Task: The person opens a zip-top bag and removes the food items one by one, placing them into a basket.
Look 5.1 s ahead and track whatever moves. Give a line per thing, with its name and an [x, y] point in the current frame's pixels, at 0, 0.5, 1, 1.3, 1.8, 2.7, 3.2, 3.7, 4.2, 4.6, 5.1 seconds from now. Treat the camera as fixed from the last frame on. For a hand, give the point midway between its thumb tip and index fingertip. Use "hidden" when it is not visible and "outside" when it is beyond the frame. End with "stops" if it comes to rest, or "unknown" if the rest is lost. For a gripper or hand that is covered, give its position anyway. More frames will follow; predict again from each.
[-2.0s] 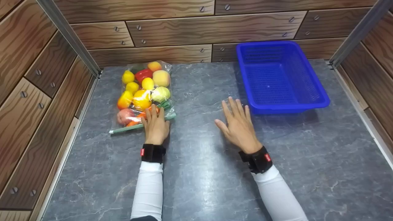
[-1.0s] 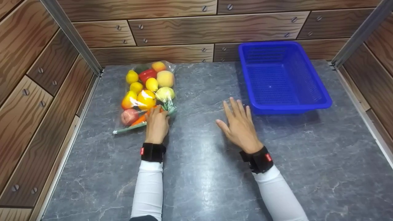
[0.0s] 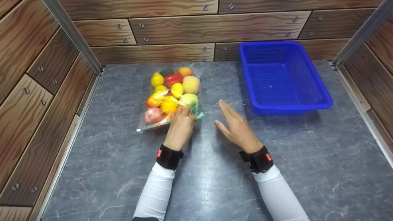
clear zip-top bag of fruit and vegetables: [173, 98] [185, 100] [188, 101] [190, 101] [194, 99] [207, 95] [210, 93] [211, 96] [211, 99] stops
orange carrot with green top: [166, 120] [178, 121] [179, 122] [188, 118] [204, 113] [214, 106] [218, 102] [218, 109] [219, 113] stops
left hand: [201, 123] [213, 128] [214, 126] [210, 123] [206, 117] [193, 119] [196, 106] [195, 109] [199, 114] [201, 113] [207, 116]
right hand: [223, 115] [219, 122] [220, 124] [224, 120] [235, 112] [257, 104] [263, 101] [261, 105] [259, 110] [252, 111] [223, 123]

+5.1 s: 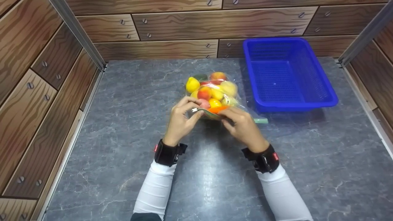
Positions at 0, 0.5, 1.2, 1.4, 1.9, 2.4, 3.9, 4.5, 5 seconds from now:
orange carrot with green top: [219, 110] [218, 111] [227, 113] [227, 114] [228, 114] [228, 114] hidden hidden [214, 112]
left hand: [209, 113] [210, 117] [215, 122] [217, 124] [217, 125] [217, 124] [209, 120] [206, 117] [203, 115]
right hand: [225, 120] [224, 119] [213, 123] [211, 124] [211, 125] [213, 124] [219, 121] stops

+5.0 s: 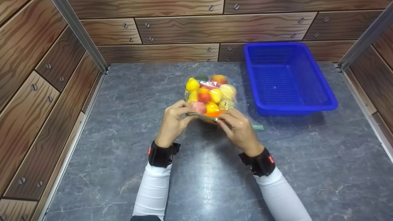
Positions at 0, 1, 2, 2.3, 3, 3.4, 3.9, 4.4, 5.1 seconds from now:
left hand: [205, 117] [199, 114] [205, 121] [208, 120] [206, 118] [204, 117] [201, 116] [200, 116] [197, 114]
right hand: [222, 123] [225, 121] [227, 119] [229, 119] [229, 119] [230, 118] [232, 117] [233, 115] [237, 114]

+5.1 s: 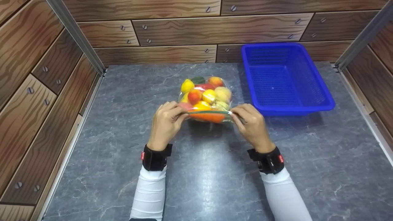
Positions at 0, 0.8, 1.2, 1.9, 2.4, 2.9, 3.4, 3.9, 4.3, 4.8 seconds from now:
clear zip-top bag of fruit and vegetables: [206, 100] [207, 100] [206, 100] [206, 100] [206, 100] [206, 99] [207, 101] [206, 104] [206, 106] [207, 108]
orange carrot with green top: [208, 117] [208, 116] [207, 116] [207, 115] [207, 114] [207, 115] [209, 119] [212, 124] [213, 128] [215, 130]
left hand: [195, 116] [194, 116] [193, 116] [191, 116] [191, 116] [190, 116] [194, 118] [200, 133] [195, 131] [199, 122]
right hand: [235, 115] [238, 114] [241, 114] [244, 112] [247, 111] [250, 110] [250, 110] [250, 111] [249, 116] [241, 125]

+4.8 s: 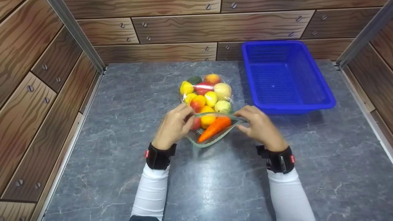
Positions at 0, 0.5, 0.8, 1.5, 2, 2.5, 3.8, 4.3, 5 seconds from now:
orange carrot with green top: [215, 128] [214, 126] [213, 124] [217, 120] [220, 124] [223, 126] [222, 121] [219, 125] [219, 127]
left hand: [199, 120] [205, 113] [199, 114] [195, 130] [198, 126] [204, 126] [204, 118] stops
right hand: [241, 123] [235, 125] [237, 123] [240, 120] [249, 116] [247, 114] [235, 118] [227, 125] [222, 128]

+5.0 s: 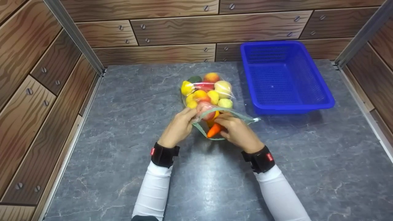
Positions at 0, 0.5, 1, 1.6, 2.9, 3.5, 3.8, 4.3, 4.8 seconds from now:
orange carrot with green top: [218, 128] [220, 124] [224, 121] [229, 117] [251, 112] [277, 106] [282, 101] [285, 95] [279, 93]
right hand: [221, 129] [225, 126] [228, 123] [234, 120] [256, 111] [283, 105] [288, 101] [292, 97] [286, 95]

